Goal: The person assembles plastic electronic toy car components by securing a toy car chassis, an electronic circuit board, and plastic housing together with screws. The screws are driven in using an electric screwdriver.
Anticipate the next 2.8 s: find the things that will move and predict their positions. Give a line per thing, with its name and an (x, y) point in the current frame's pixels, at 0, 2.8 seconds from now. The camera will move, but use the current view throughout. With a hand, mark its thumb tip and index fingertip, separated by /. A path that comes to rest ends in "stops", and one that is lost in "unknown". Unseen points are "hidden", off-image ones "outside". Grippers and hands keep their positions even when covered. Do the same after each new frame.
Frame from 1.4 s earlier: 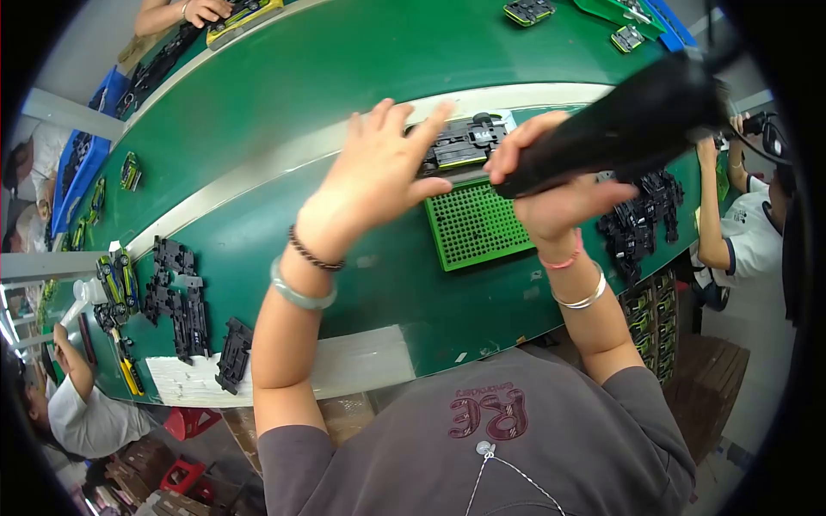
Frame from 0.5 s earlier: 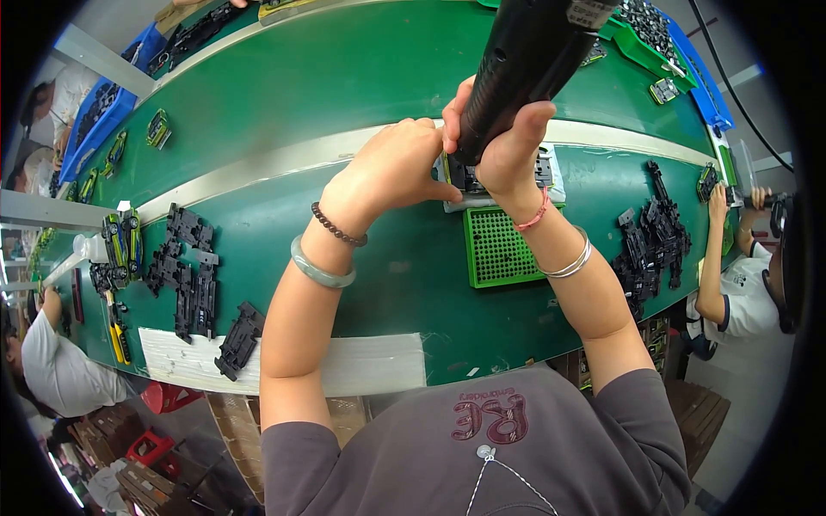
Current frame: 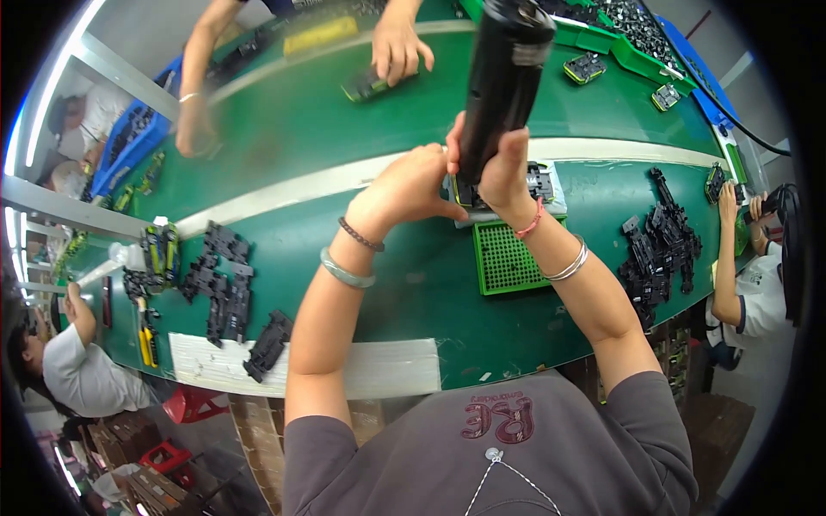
black electric screwdriver: (501, 88) (688, 176)
green and black toy car: (503, 188) (261, 459)
left hand: (461, 217)/(454, 173) (258, 465)/(254, 471)
right hand: (531, 138)/(459, 137) (262, 457)/(250, 462)

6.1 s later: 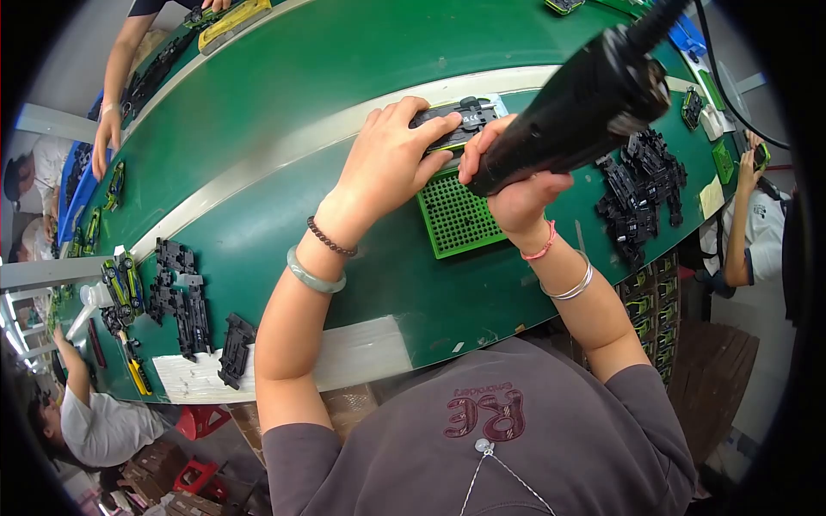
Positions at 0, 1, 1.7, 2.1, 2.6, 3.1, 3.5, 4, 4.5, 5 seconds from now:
black electric screwdriver: (574, 114) (583, 36) (550, 30) (545, 31) (642, 91) (589, 124) (576, 117) (572, 26) (439, 4) (381, 20)
green and black toy car: (452, 126) (462, 123) (461, 121) (461, 120) (457, 122) (455, 123) (455, 123) (419, 136) (416, 141) (432, 128)
right hand: (587, 194)/(485, 139) (614, 81)/(513, 55) (597, 61)/(496, 55) (587, 41)/(492, 62) (677, 167)/(543, 75) (621, 195)/(502, 146) (587, 196)/(489, 142) (631, 119)/(455, 59) (477, 68)/(379, 76) (395, 60)/(363, 101)

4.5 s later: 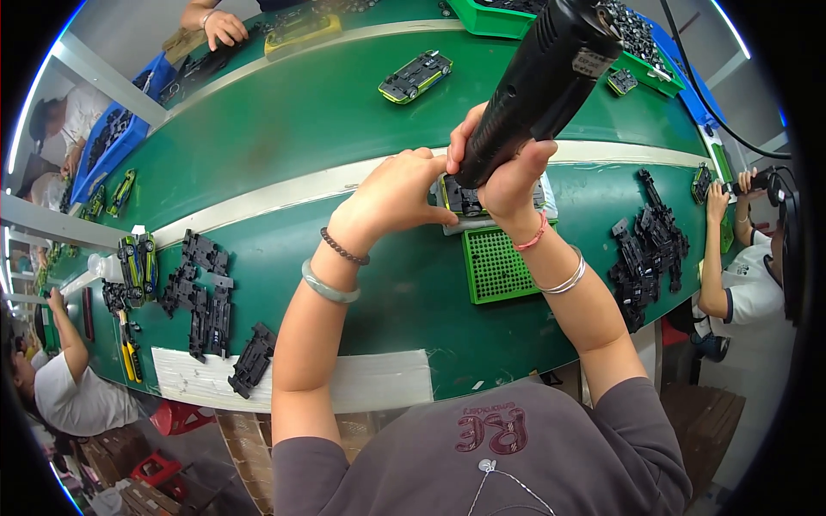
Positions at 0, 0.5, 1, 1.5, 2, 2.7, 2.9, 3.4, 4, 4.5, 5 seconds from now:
black electric screwdriver: (536, 90) (486, 89) (683, 184) (648, 224) (652, 226) (647, 223) (651, 225) (652, 206) (638, 186) (654, 207) (646, 226)
green and black toy car: (478, 196) (496, 189) (465, 169) (286, 146) (394, 110) (159, 164) (172, 141) (143, 377) (279, 501) (277, 511) (277, 511)
left hand: (449, 218)/(452, 171) (448, 222)/(446, 177) (437, 185)/(433, 136) (287, 158)/(282, 133) (368, 135)/(366, 109) (169, 175)/(156, 157) (176, 156)/(172, 140) (162, 326)/(149, 301) (281, 498)/(280, 504) (237, 476)/(236, 478) (149, 264)/(127, 261)
right hand: (561, 156)/(464, 134) (501, 133)/(446, 153) (693, 245)/(614, 166) (656, 267)/(608, 223) (658, 266)/(609, 225) (655, 257)/(612, 217) (658, 258)/(614, 219) (667, 236)/(618, 197) (660, 182)/(622, 175) (662, 231)/(621, 201) (639, 240)/(652, 199)

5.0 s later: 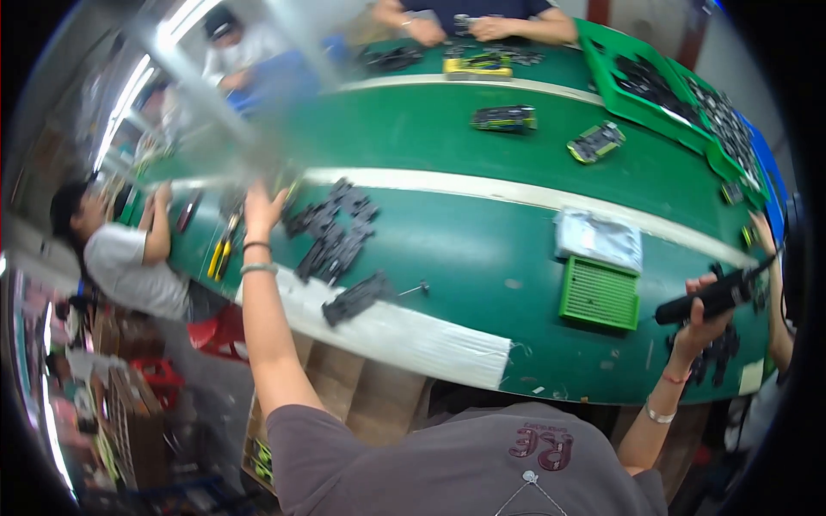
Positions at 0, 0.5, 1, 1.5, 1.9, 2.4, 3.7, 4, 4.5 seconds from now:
black electric screwdriver: (707, 299) (714, 299) (717, 310) (729, 230) (708, 212) (699, 196) (671, 171) (640, 160) (624, 150)
green and black toy car: (274, 187) (396, 153) (613, 238) (612, 239) (611, 238) (613, 238) (592, 236) (598, 237) (603, 239)
left hand: (290, 189)/(270, 177) (386, 178)/(378, 154) (592, 254)/(607, 229) (592, 255)/(609, 232) (593, 256)/(609, 233) (593, 257)/(609, 234) (572, 255)/(582, 209) stops
right hand: (699, 306)/(717, 280) (697, 292)/(728, 276) (696, 323)/(698, 286) (728, 272)/(693, 215) (705, 246)/(671, 207) (698, 218)/(661, 207) (684, 207)/(628, 174) (639, 195)/(595, 174) (618, 177)/(591, 178)

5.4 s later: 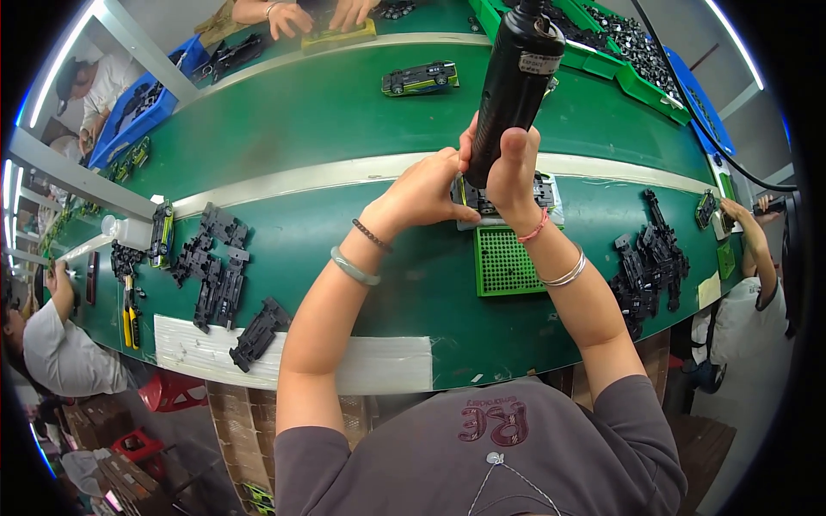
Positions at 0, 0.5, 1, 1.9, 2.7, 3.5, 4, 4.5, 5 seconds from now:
black electric screwdriver: (514, 97) (588, 107) (649, 144) (623, 131) (680, 237) (652, 232) (655, 244) (658, 245) (658, 233)
green and black toy car: (503, 196) (501, 197) (526, 193) (520, 194) (514, 190) (132, 292) (150, 312) stops
green and black toy car: (419, 79) (419, 79) (419, 79) (419, 79) (419, 79) (419, 79) (419, 79) (464, 79) (535, 179)
left hand: (473, 219)/(473, 170) (495, 211)/(490, 182) (516, 238)/(522, 204) (497, 215)/(505, 176) (524, 242)/(530, 210) (141, 313)/(127, 311) (218, 179)/(204, 157) (445, 99)/(450, 71) (491, 201)/(511, 166)
right hand: (516, 134)/(475, 136) (621, 146)/(524, 119) (657, 179)/(595, 142) (618, 157)/(576, 143) (687, 280)/(639, 218) (665, 251)/(628, 216) (663, 277)/(626, 230) (633, 240)/(674, 224) (620, 228)/(658, 201)

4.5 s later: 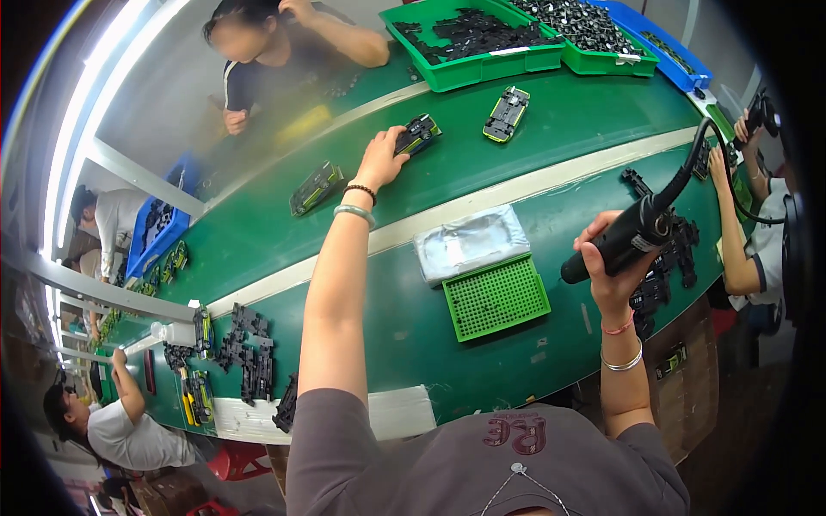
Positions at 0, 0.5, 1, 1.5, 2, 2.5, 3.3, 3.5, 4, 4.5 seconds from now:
black electric screwdriver: (622, 240) (619, 227) (618, 226) (627, 227) (632, 229) (563, 222) (547, 216) (606, 185) (563, 146) (530, 143)
green and black toy car: (413, 137) (474, 222) (476, 236) stops
left hand: (409, 158)/(405, 131) (454, 249)/(462, 211) (460, 262)/(467, 226) (474, 273)/(482, 231) (465, 290)/(466, 265) (464, 261)/(475, 228) stops
right hand: (590, 246)/(637, 209) (574, 238)/(612, 191) (596, 256)/(601, 213) (625, 277)/(584, 232) (646, 284)/(592, 229) (585, 286)/(502, 251) (564, 280)/(495, 248) (640, 249)/(533, 194) (587, 185)/(518, 168) (548, 159)/(499, 176)

